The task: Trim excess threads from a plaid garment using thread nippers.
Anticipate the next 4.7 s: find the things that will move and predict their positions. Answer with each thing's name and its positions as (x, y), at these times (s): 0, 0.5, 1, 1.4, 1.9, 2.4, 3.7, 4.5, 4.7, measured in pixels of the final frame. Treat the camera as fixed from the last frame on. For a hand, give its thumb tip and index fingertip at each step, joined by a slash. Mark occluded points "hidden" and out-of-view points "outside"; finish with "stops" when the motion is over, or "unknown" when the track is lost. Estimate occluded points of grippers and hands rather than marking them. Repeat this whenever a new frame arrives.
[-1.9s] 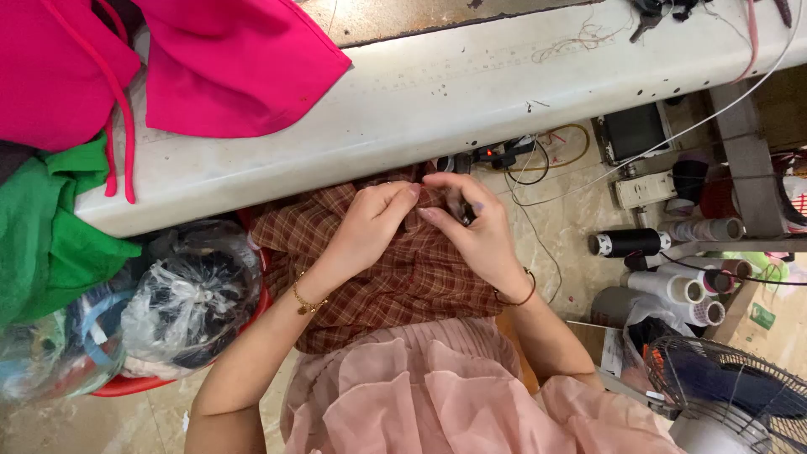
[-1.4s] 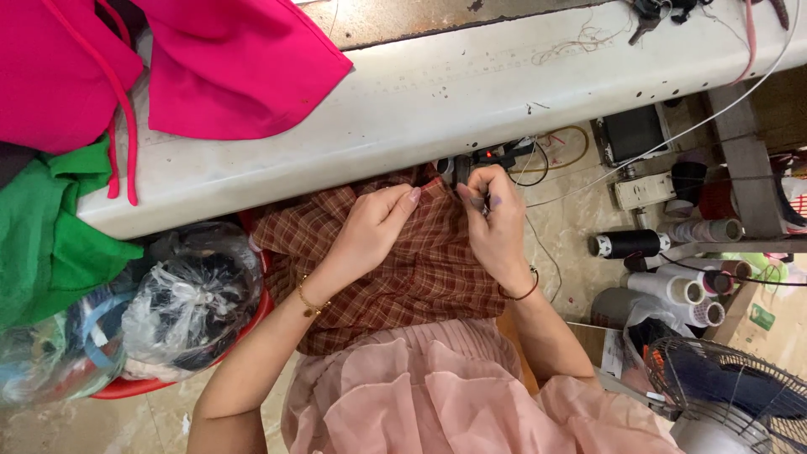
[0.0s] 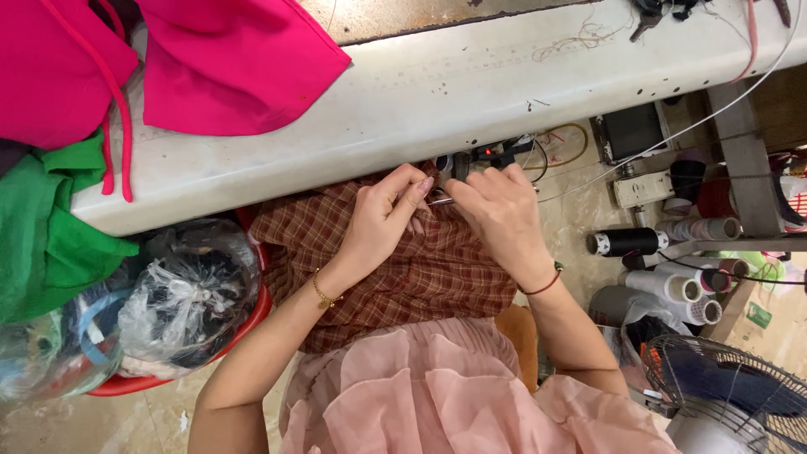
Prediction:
metal thread nippers: (446, 198) (465, 196) (487, 210) (498, 218) (483, 241) (503, 211) (459, 208) (472, 206) (493, 204)
left hand: (426, 183)/(430, 191) (426, 187)/(432, 193) (446, 215)/(441, 176) (425, 216)/(424, 209) (431, 206)/(450, 248) (430, 200)/(452, 191) (418, 203)/(443, 209) (420, 203)/(448, 207) (421, 204)/(450, 201)
right hand: (454, 197)/(453, 190) (449, 195)/(444, 181) (455, 216)/(459, 202) (474, 215)/(475, 202) (471, 237)/(463, 220) (496, 218)/(497, 194) (455, 213)/(451, 167) (470, 203)/(459, 172) (464, 205)/(464, 175)

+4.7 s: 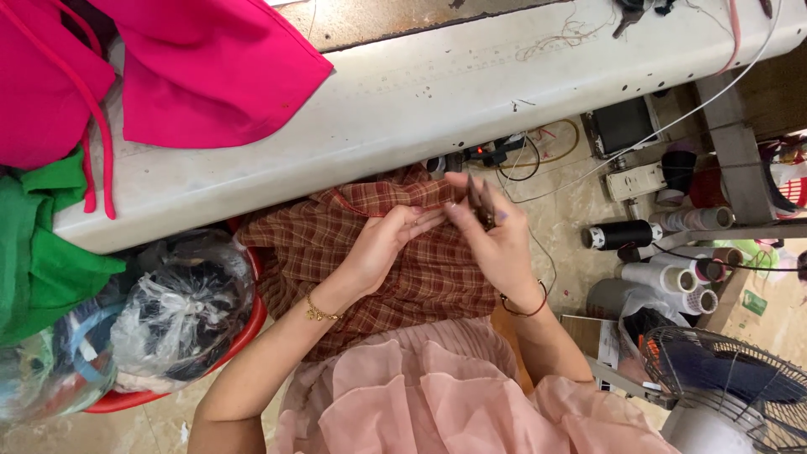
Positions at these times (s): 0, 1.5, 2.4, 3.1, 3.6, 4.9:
metal thread nippers: (480, 204) (471, 232) (450, 216) (465, 209) (481, 205) (461, 208)
left hand: (411, 207)/(439, 202) (445, 232)/(446, 224) (430, 192)/(427, 204) (423, 181)/(424, 191) (439, 216)/(431, 207) (423, 186)/(425, 196)
right hand: (452, 206)/(451, 177) (459, 220)/(461, 213) (445, 217)/(450, 214) (442, 230)/(431, 205) (454, 208)/(461, 201) (448, 217)/(460, 203)

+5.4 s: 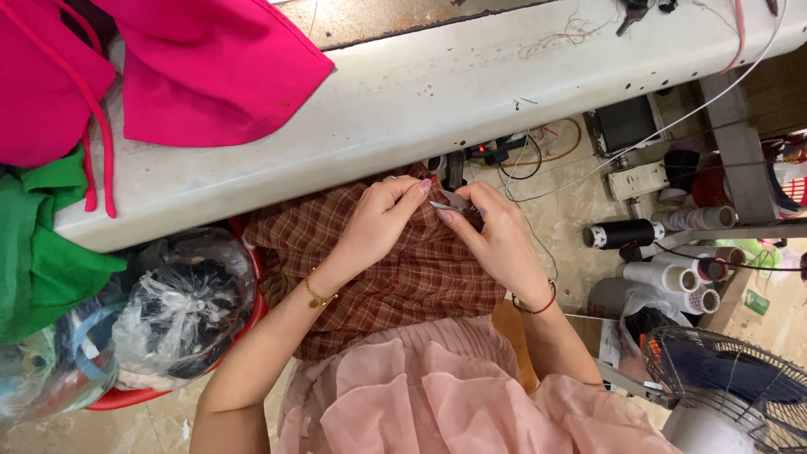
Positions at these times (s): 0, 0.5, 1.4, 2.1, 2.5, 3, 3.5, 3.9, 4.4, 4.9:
metal thread nippers: (456, 206) (475, 205) (517, 200) (493, 236) (492, 221) (476, 210) (462, 206) (461, 208) (477, 208) (465, 211)
left hand: (424, 185)/(424, 198) (427, 186)/(419, 205) (368, 206)/(362, 202) (463, 226)/(471, 206) (467, 227)/(473, 219) (443, 184)/(445, 191) (447, 189)/(450, 190) (447, 188)/(450, 189) (445, 200)/(442, 203) (443, 204)/(438, 206)
right hand: (443, 214)/(456, 200) (441, 211)/(453, 179) (496, 176)/(510, 186) (475, 223)/(491, 218) (485, 216)/(490, 207) (490, 202)/(478, 187) (459, 209)/(464, 201) (457, 213)/(466, 209) (454, 215)/(452, 214) (445, 216)/(434, 212)

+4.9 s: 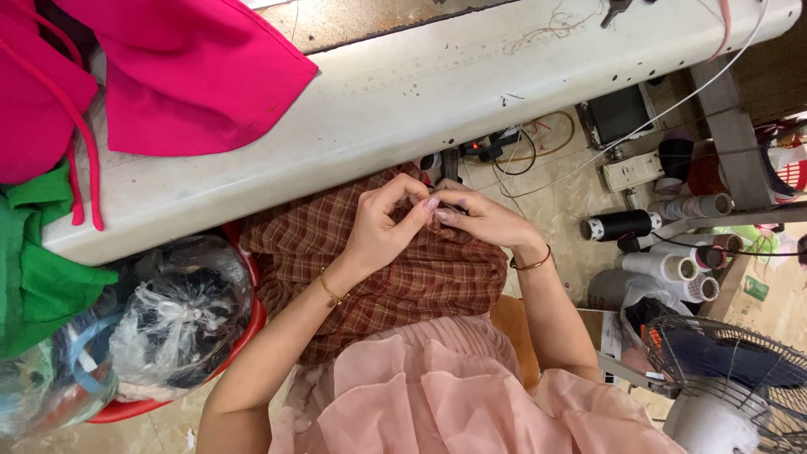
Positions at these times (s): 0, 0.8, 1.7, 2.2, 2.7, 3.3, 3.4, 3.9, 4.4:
brown plaid garment: (378, 267) (379, 268) (376, 266) (384, 263) (403, 252) (390, 261) (379, 267) (361, 274) (330, 297)
metal thread nippers: (455, 208) (484, 203) (471, 257) (511, 203) (654, 242) (489, 226) (451, 229) (389, 243) (399, 256)
left hand: (432, 201)/(427, 203) (437, 217)/(433, 207) (435, 216)/(448, 242) (432, 200)/(410, 247) (508, 214)/(474, 272) (393, 214)/(422, 213) (344, 228)/(372, 214) (286, 258)/(300, 255) (318, 243)/(314, 281)
right hand: (436, 213)/(425, 210) (454, 210)/(453, 195) (461, 250)/(449, 234) (506, 198)/(508, 189) (665, 190)/(669, 219) (475, 217)/(482, 209) (441, 219)/(448, 212) (376, 244)/(378, 235) (392, 254)/(375, 230)

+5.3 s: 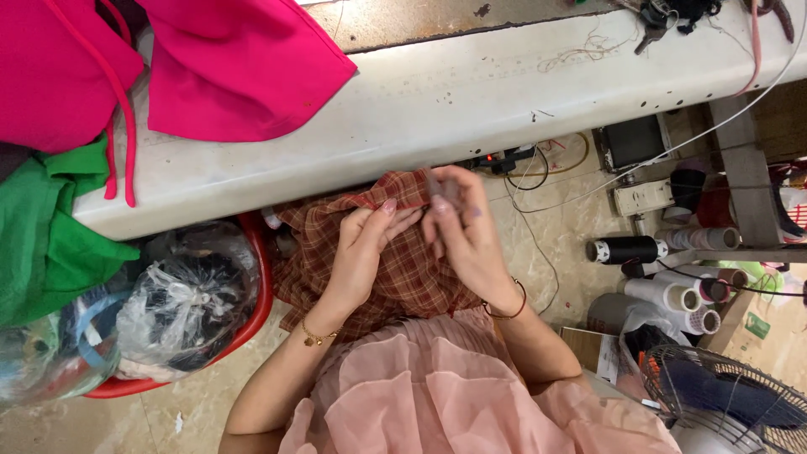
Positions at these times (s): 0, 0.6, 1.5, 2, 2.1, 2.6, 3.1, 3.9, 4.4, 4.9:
metal thread nippers: (445, 195) (443, 198) (465, 181) (452, 198) (445, 204) (437, 202) (462, 209) (465, 211) (432, 217) (427, 219)
left hand: (385, 207)/(404, 225) (389, 205)/(412, 215) (380, 205)/(397, 220) (386, 201)/(400, 220) (387, 204)/(401, 223) (398, 213)/(387, 248) (402, 214)/(402, 237) (407, 222)/(404, 210) (388, 200)/(397, 204) (391, 201)/(401, 204)
right hand: (429, 206)/(427, 178) (416, 200)/(414, 186) (440, 180)/(443, 187) (452, 197)/(450, 185) (441, 209)/(447, 193) (431, 212)/(440, 198) (431, 215)/(437, 183) (457, 208)/(454, 197) (437, 225)/(417, 193) (425, 229)/(415, 190)

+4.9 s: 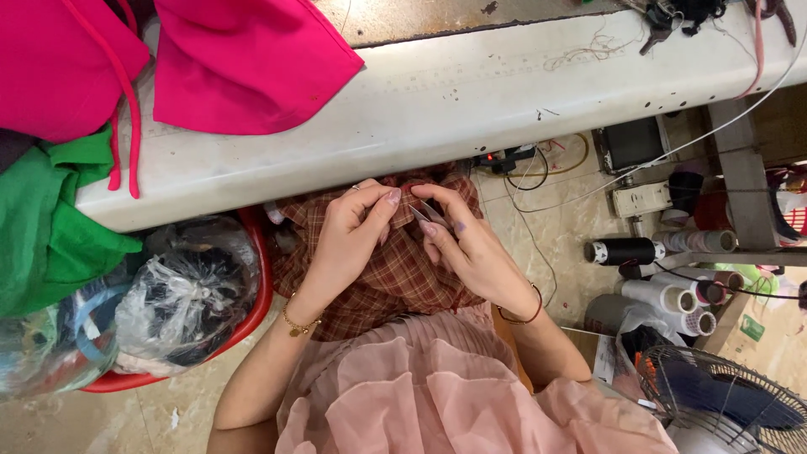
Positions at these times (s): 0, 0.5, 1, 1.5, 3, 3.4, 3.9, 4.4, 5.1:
metal thread nippers: (429, 217) (450, 216) (513, 187) (435, 219) (441, 228) (429, 265) (478, 195) (418, 208) (418, 206)
left hand: (393, 198)/(403, 201) (400, 199)/(407, 202) (383, 190)/(389, 203) (392, 192)/(399, 203) (371, 217)/(370, 202) (394, 219)/(401, 249) (373, 192)/(389, 182) (385, 203)/(401, 191) (387, 206)/(406, 196)
right hand: (427, 227)/(417, 188) (424, 217)/(428, 195) (489, 180)/(491, 183) (424, 233)/(430, 209) (424, 226)/(419, 205) (424, 243)/(409, 228) (465, 209)/(469, 168) (419, 219)/(410, 166) (418, 215)/(412, 164)

